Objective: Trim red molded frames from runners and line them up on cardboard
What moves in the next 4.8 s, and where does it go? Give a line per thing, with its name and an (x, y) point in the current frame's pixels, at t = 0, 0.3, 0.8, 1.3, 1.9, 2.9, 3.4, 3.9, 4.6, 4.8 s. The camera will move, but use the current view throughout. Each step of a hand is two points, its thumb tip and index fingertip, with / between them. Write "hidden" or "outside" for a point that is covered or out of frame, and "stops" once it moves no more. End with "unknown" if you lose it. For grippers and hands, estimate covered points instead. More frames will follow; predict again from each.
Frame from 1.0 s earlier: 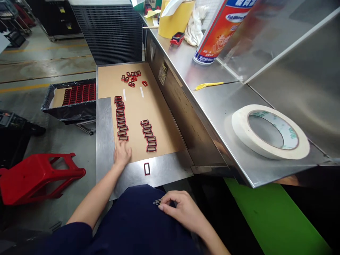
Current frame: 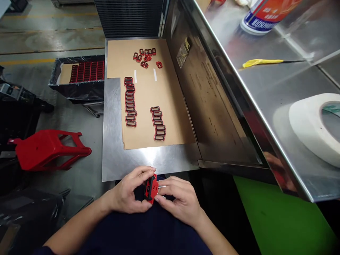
red and black molded frame: (151, 188) (149, 186) (149, 183) (149, 182) (149, 182) (131, 132) (133, 117) (129, 128) stops
red and black molded frame: (155, 109) (155, 109) (155, 109) (155, 109) (155, 109) (155, 109) (155, 109) (151, 106) (146, 178) (145, 183)
small metal clippers with yellow grip: (161, 188) (161, 191) (161, 189) (161, 188) (160, 189) (160, 189) (176, 196) (181, 191) (150, 180) (150, 183)
left hand: (149, 200)/(156, 170) (150, 203)/(153, 168) (151, 200)/(152, 166) (151, 198)/(151, 165) (151, 196)/(151, 166) (137, 136)/(128, 131) (142, 125)/(136, 117) (152, 113)/(151, 114) (145, 194)/(150, 166) (146, 201)/(149, 172)
right hand: (156, 195)/(156, 194) (156, 200)/(155, 196) (155, 202)/(157, 196) (155, 199)/(156, 195) (154, 198)/(153, 193) (162, 194)/(161, 193) (177, 199)/(176, 200) (185, 195)/(183, 198) (152, 180)/(157, 183) (153, 185)/(157, 186)

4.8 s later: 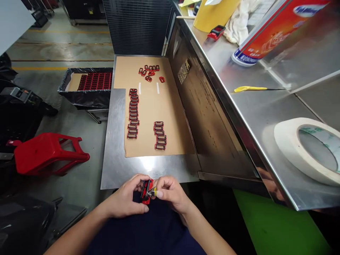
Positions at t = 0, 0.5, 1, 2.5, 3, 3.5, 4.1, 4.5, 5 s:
red and black molded frame: (147, 191) (153, 195) (153, 195) (147, 190) (138, 180) (141, 184) (141, 184) (139, 183) (132, 145)
small metal clippers with yellow grip: (153, 191) (163, 202) (164, 202) (163, 192) (162, 204) (160, 190) (160, 188) (160, 187) (164, 174)
left hand: (147, 210)/(151, 180) (155, 216)/(155, 181) (154, 215)/(155, 180) (147, 206)/(147, 178) (139, 198)/(139, 167) (144, 204)/(141, 171) (144, 205)/(140, 171) (141, 203)/(139, 171) (137, 148)/(130, 142)
right hand: (156, 193)/(159, 195) (158, 212)/(158, 210) (161, 210)/(159, 209) (165, 197)/(167, 195) (166, 205)/(162, 204) (162, 196)/(161, 189) (163, 193)/(162, 186) (163, 192)/(162, 186) (163, 175)/(162, 174)

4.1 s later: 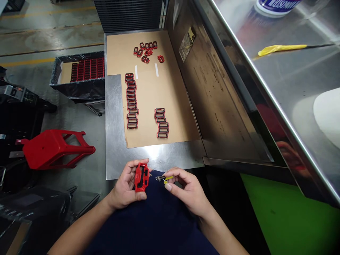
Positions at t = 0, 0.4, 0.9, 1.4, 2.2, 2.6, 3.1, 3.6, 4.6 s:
red and black molded frame: (141, 177) (140, 176) (133, 135) (134, 126) (132, 131) stops
red and black molded frame: (159, 110) (159, 110) (159, 110) (159, 110) (150, 136) (145, 171) (148, 172) (153, 170) (154, 187)
small metal clippers with yellow grip: (162, 179) (163, 178) (167, 163) (172, 165) (174, 167) (163, 176) (155, 194) (155, 185) (166, 192)
left hand: (146, 198)/(141, 164) (143, 197)/(139, 163) (138, 138)/(130, 133) (142, 129)/(134, 121) (151, 143)/(147, 144) (144, 183)/(141, 162) (140, 161)/(153, 172) (148, 179)/(149, 158) (158, 204)/(158, 168)
right hand: (166, 184)/(164, 176) (166, 183)/(165, 176) (166, 164)/(165, 162) (172, 166)/(170, 165) (175, 170)/(173, 172) (167, 181)/(166, 182) (159, 200)/(158, 197) (157, 191)/(156, 188) (163, 198)/(162, 197)

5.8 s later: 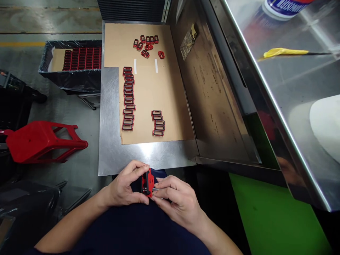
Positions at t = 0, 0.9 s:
red and black molded frame: (148, 183) (126, 138)
small metal clippers with yellow grip: (157, 188) (176, 150)
left hand: (149, 204)/(151, 166) (132, 140)/(122, 136)
right hand: (154, 196)/(158, 198) (176, 150)/(176, 153)

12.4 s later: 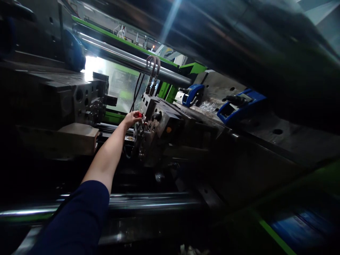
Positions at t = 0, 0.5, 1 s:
left hand: (143, 120)/(142, 114) (145, 119)/(142, 115) (162, 177)/(160, 165)

